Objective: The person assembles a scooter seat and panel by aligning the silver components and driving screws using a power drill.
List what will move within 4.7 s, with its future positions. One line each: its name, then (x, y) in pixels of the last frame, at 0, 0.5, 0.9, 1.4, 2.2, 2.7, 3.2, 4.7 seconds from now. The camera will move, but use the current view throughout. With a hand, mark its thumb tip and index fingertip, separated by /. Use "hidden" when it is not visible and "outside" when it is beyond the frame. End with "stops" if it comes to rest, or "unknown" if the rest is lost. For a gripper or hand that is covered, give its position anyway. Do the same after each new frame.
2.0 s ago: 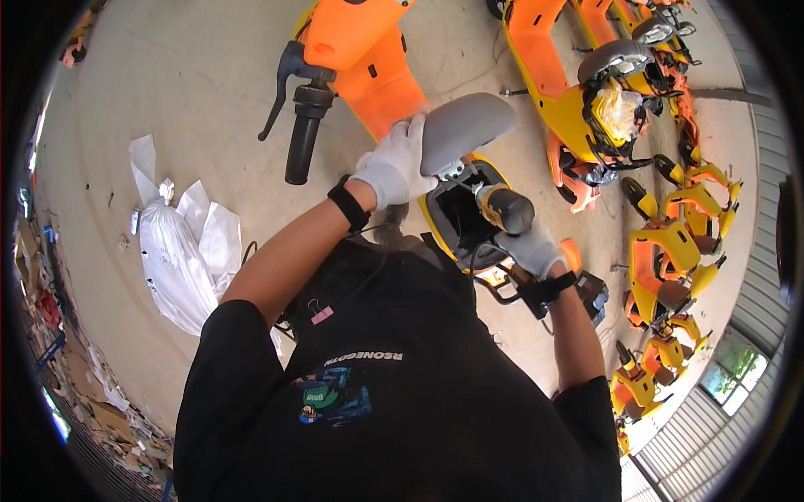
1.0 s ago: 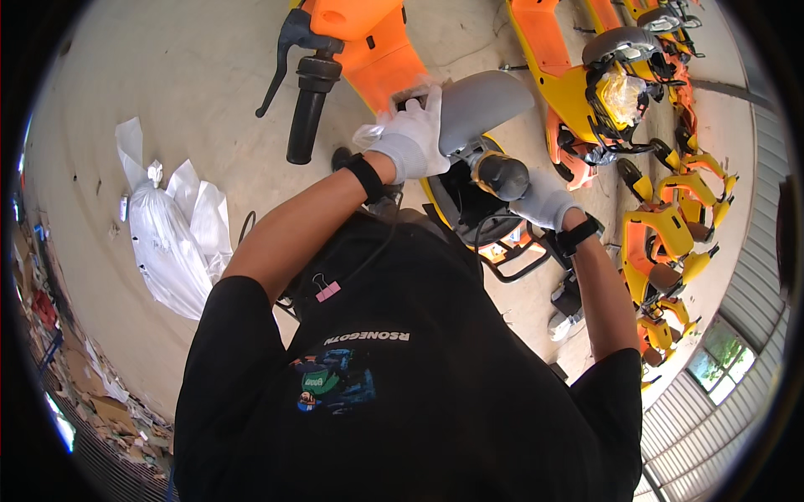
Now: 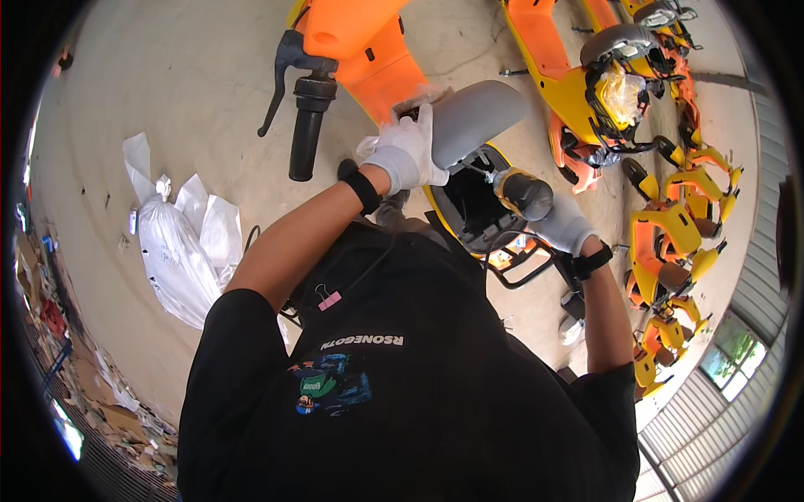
yellow and black power drill: (529, 200) (535, 206) (525, 188) (510, 194) (521, 181) (518, 180) (535, 164) (507, 256)
left hand: (440, 172)/(422, 106) (438, 170)/(414, 102) (437, 168)/(413, 104) (438, 171)/(414, 105) (436, 171)/(416, 105) (437, 171)/(415, 106) (437, 168)/(413, 105) (444, 163)/(442, 90)
right hand: (524, 220)/(524, 208) (528, 224)/(530, 212) (529, 210)/(525, 198) (529, 200)/(523, 186) (526, 196)/(528, 179) (521, 195)/(527, 178) (532, 190)/(533, 180) (494, 270)/(500, 254)

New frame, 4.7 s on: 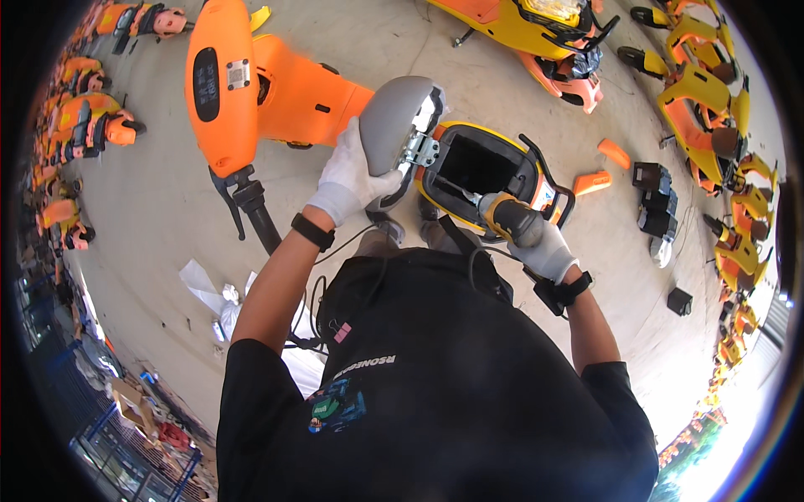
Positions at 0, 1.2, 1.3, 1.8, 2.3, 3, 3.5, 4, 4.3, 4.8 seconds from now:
yellow and black power drill: (518, 223) (509, 253) (510, 251) (496, 239) (481, 216) (473, 199) (474, 194) (463, 207) stops
left hand: (396, 176)/(357, 117) (378, 188)/(379, 184) (386, 191)/(387, 186) (406, 201)/(401, 200) (406, 203)/(400, 201) (408, 205)/(404, 202) (407, 206)/(402, 203) (409, 209)/(406, 206) (413, 208)/(413, 203) (410, 216)/(406, 213)
right hand: (510, 244)/(511, 225) (497, 268)/(502, 255) (498, 266)/(503, 254) (488, 255)/(494, 236) (486, 233)/(492, 213) (479, 211)/(490, 194) (482, 208)/(487, 186) (483, 216)/(485, 202) (483, 215)/(488, 202) (486, 210)/(489, 197)

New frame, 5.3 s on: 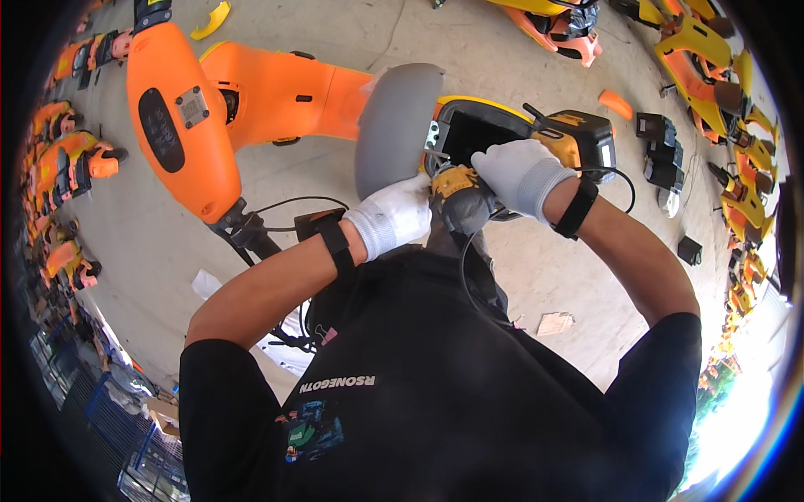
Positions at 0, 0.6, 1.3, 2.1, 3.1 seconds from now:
yellow and black power drill: (472, 195) (473, 192) (471, 189) (474, 197) (498, 131)
gray scooter seat with silver hinge: (397, 133) (402, 133) (400, 135) (389, 128) (372, 147)
left hand: (421, 200)/(418, 193) (420, 203)/(413, 194) (412, 213)/(407, 208) (401, 203)/(396, 199) (396, 239)/(347, 198)
right hand: (498, 179)/(495, 172) (498, 178)/(495, 170) (498, 181)/(495, 169) (500, 195)/(498, 180) (515, 145)/(511, 132)

